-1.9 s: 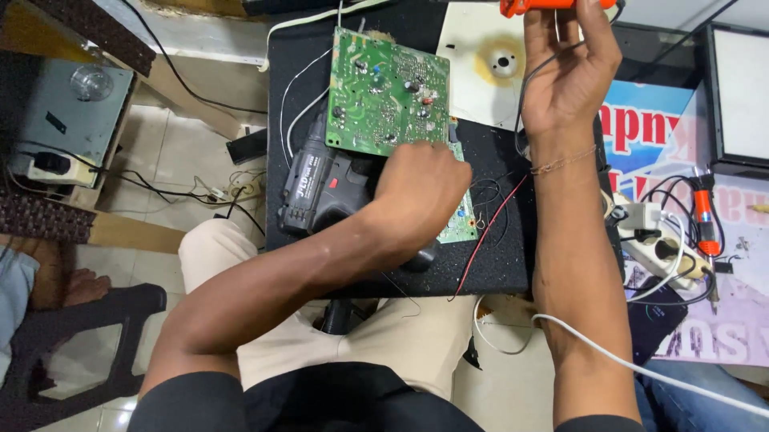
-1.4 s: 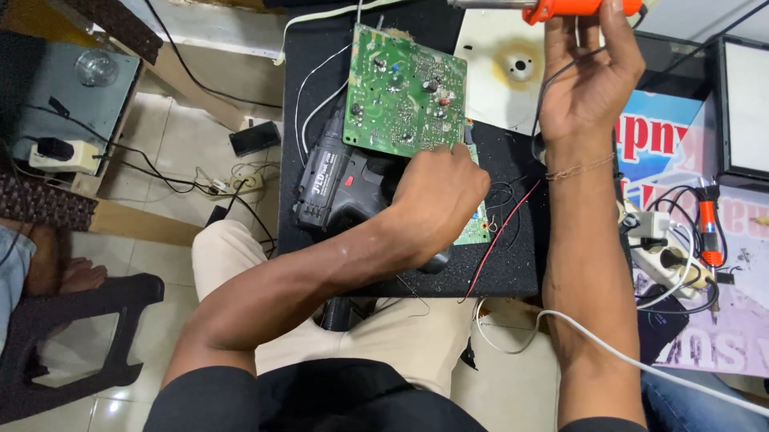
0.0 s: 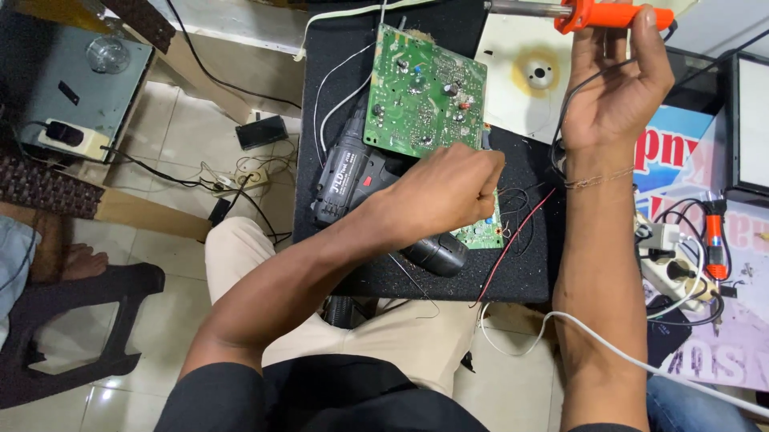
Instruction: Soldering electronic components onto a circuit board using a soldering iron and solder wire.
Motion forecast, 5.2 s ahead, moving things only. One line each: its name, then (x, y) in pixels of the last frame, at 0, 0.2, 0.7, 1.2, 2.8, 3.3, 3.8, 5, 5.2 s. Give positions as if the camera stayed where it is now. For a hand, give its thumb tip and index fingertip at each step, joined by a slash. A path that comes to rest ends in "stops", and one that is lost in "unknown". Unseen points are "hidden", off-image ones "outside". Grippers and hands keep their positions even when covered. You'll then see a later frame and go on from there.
orange soldering iron: (584, 14) (582, 17) (573, 26) hidden (566, 27) (562, 29) (564, 29) hidden hidden
left hand: (472, 194)/(480, 198) (481, 200)/(486, 208) (498, 152)/(513, 147) (494, 122)/(510, 112) (372, 13)/(365, 7) (376, 18)/(369, 7) (373, 24)/(372, 12) (364, 29)/(367, 12) (373, 22)/(386, 25)

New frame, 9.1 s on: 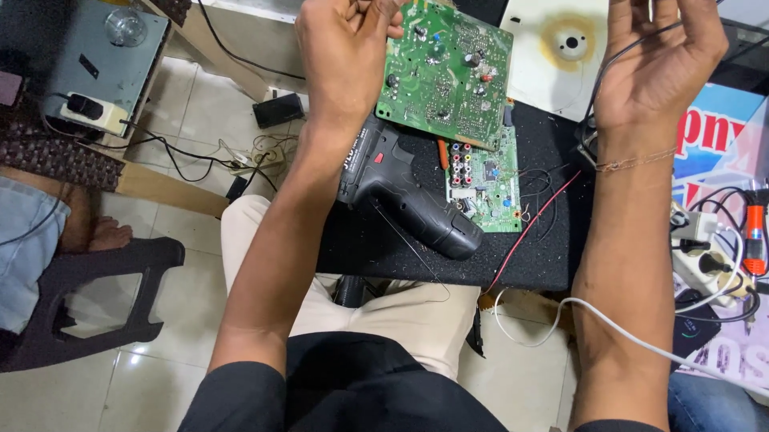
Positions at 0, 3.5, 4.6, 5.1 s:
right hand: outside/(688, 5) outside outside outside

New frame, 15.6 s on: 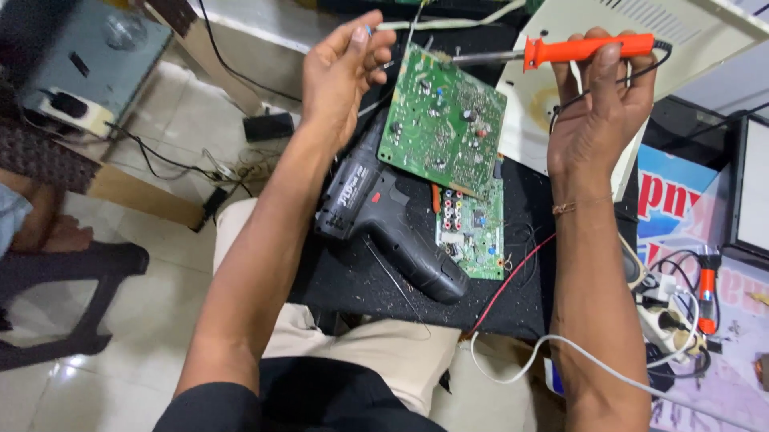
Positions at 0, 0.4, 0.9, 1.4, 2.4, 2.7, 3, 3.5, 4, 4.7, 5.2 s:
orange soldering iron: (549, 52) (551, 51) (551, 50) (557, 52) (550, 57) (545, 58) (539, 55) (531, 56) (529, 56) (523, 57) (519, 57)
small blue electronic component: (369, 29) (374, 27) hidden hidden (372, 24) (374, 27) (379, 29) (387, 31) hidden hidden hidden
left hand: (365, 34)/(375, 16) (374, 33)/(380, 17) (383, 35)/(382, 27) (382, 37)/(380, 30) (381, 29)/(381, 21) (382, 34)/(379, 21) (377, 34)/(381, 23) (388, 39)/(387, 26) (385, 38)/(381, 25) (384, 39)/(378, 28) (389, 44)/(381, 28)
right hand: (610, 53)/(624, 45) (613, 52)/(626, 45) (615, 52)/(627, 47) (620, 54)/(631, 44) (613, 56)/(622, 54) (605, 55)/(617, 56) (599, 57)/(621, 44) (588, 58)/(613, 52) (589, 61)/(617, 43) (580, 62)/(617, 38) (577, 59)/(617, 33)

